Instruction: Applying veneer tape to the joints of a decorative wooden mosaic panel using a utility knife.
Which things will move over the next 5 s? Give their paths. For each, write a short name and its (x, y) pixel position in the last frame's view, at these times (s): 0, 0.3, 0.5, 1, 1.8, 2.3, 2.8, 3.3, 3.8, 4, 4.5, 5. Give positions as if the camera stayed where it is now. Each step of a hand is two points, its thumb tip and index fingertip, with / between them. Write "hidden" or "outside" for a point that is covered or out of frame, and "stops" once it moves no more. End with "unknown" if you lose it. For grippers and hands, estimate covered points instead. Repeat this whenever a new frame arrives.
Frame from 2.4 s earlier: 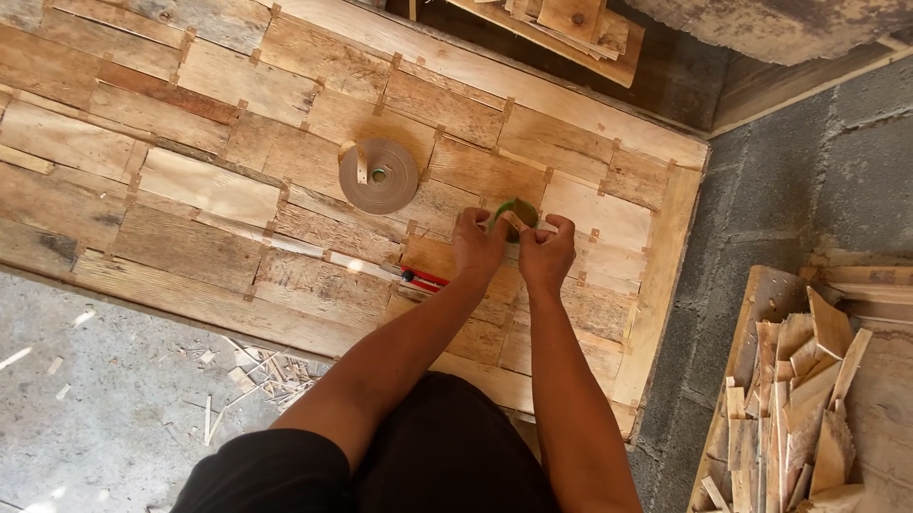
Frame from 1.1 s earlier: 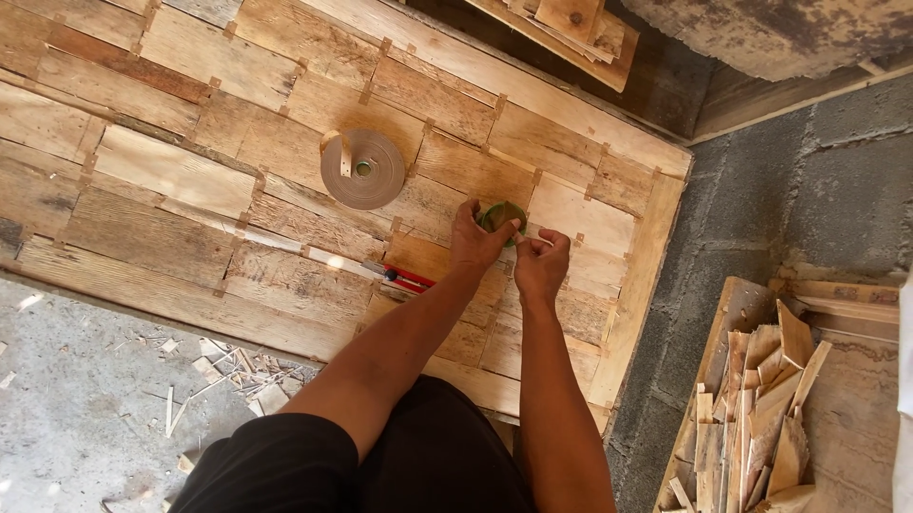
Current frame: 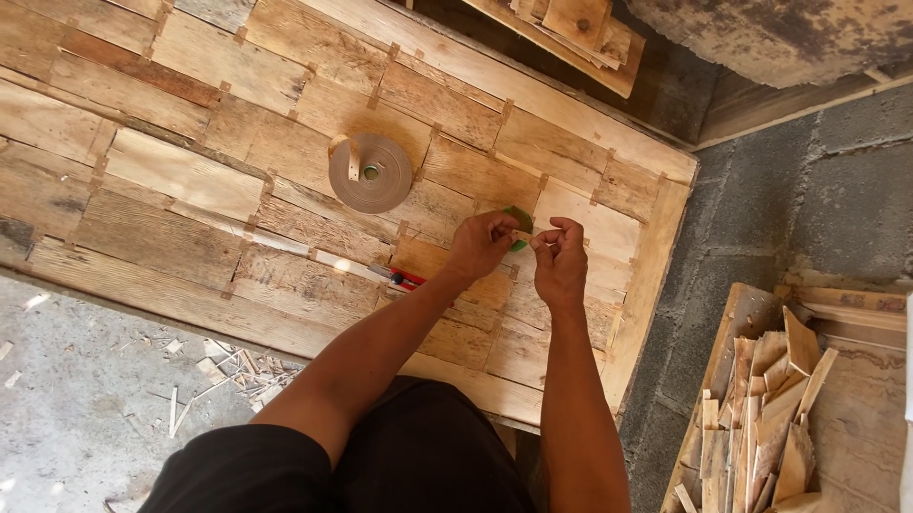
short strip of veneer tape: (524, 237) (524, 234) (521, 230) (516, 225) (515, 225) (516, 223) (528, 269) (608, 266) (681, 211) (678, 199) (681, 188) (684, 184)
left hand: (514, 237)/(513, 224) (512, 237)/(510, 229) (513, 235)/(508, 222) (508, 229)/(494, 215) (502, 231)/(491, 215) (505, 231)/(493, 215) (527, 269)/(514, 254) (536, 305)/(526, 286) (523, 322)/(517, 291) stops
right hand: (534, 239)/(552, 221) (543, 233)/(549, 213) (544, 239)/(549, 210) (511, 220)/(534, 215) (530, 215)/(547, 215) (546, 229)/(556, 228) (536, 265)/(534, 264) (606, 258)/(603, 257) (680, 210)/(677, 210) (678, 198)/(675, 199) (680, 190)/(676, 192) (677, 188)/(682, 192)

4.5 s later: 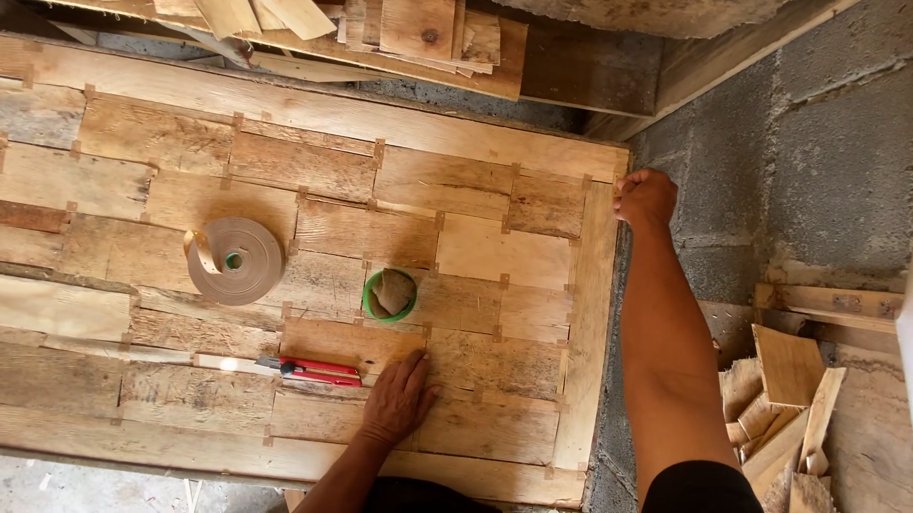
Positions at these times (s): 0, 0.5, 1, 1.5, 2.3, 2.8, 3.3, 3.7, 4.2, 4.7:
green cup with sponge: (389, 295) (389, 295) (389, 295) (389, 295) (389, 295) (389, 295) (385, 295) (431, 276) (635, 193) (635, 183)
right hand: (625, 181)/(623, 184) (619, 181)/(628, 184) (621, 167)/(641, 183) (617, 172)/(631, 185) (617, 183)/(626, 195) (604, 211)/(641, 204) (378, 331)/(402, 267) (412, 297)/(444, 253) (597, 195)/(658, 186) (594, 190)/(663, 181)

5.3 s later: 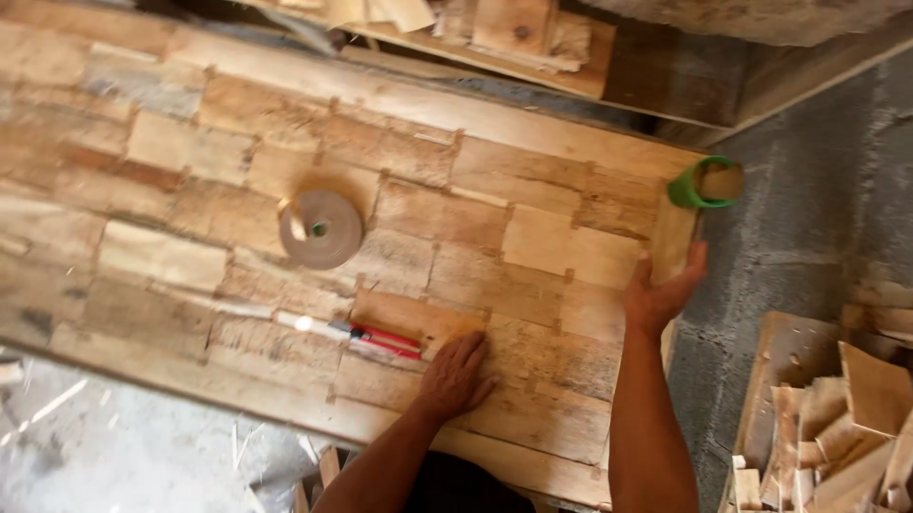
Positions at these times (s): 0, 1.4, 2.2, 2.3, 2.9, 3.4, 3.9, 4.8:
roll of brown veneer tape: (320, 228) (324, 235) (438, 248) (456, 255) (464, 273) (464, 273) (463, 274) (468, 264)
red utility knife: (379, 339) (371, 353) (488, 479) (534, 478) (578, 427) outside outside (441, 301)
left hand: (495, 377)/(484, 340) (375, 288)/(361, 223) (468, 313)/(492, 263) (481, 318)/(509, 266) (476, 400)/(496, 362) (451, 435)/(466, 396) (436, 260)/(444, 252) (427, 260)/(445, 246)
right hand: (647, 251)/(709, 245) (386, 374)/(391, 348) (472, 471)/(493, 464) (516, 467)/(525, 462) (566, 436)/(582, 436) (609, 504)/(619, 510) (600, 508)/(612, 511) (468, 316)/(462, 298)

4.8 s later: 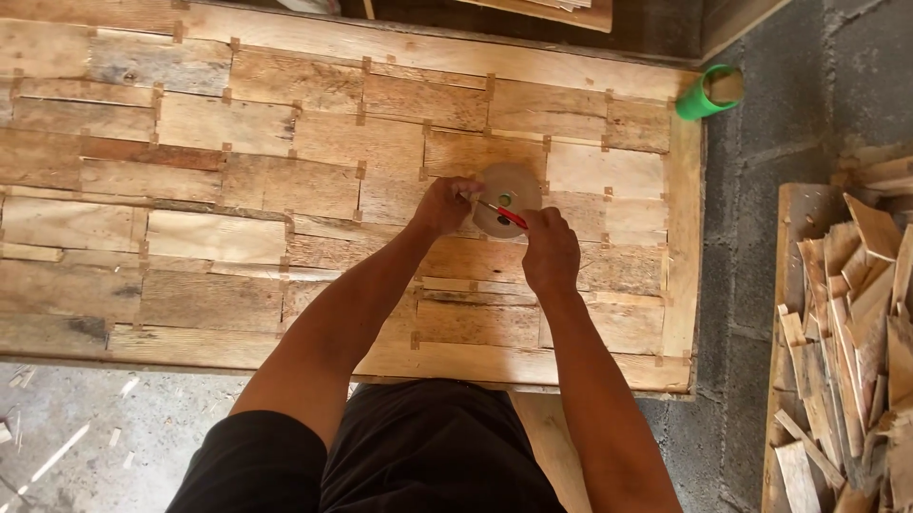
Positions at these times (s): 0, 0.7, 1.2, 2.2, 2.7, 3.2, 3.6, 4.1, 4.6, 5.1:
red utility knife: (509, 215) (488, 212) (564, 241) (587, 265) stops
short strip of veneer tape: hidden hidden hidden (457, 323) (490, 308) (582, 240) (594, 234) (604, 213) (675, 119) (683, 106)
left hand: (466, 202)/(479, 188) (461, 209)/(473, 195) (448, 225)/(442, 185) (452, 333)/(454, 330) (493, 324)/(489, 296) (568, 234)/(573, 234) (583, 220)/(586, 226) (605, 219)/(611, 206) (583, 222)/(577, 183) (533, 248)/(522, 208)
right hand: (529, 230)/(522, 215) (515, 223)/(501, 209) (567, 251)/(571, 239) (472, 308)/(457, 313) (505, 306)/(504, 302) (596, 241)/(591, 236) (610, 230)/(604, 224) (604, 218)/(602, 214) (680, 126)/(683, 124) (685, 104)/(699, 108)

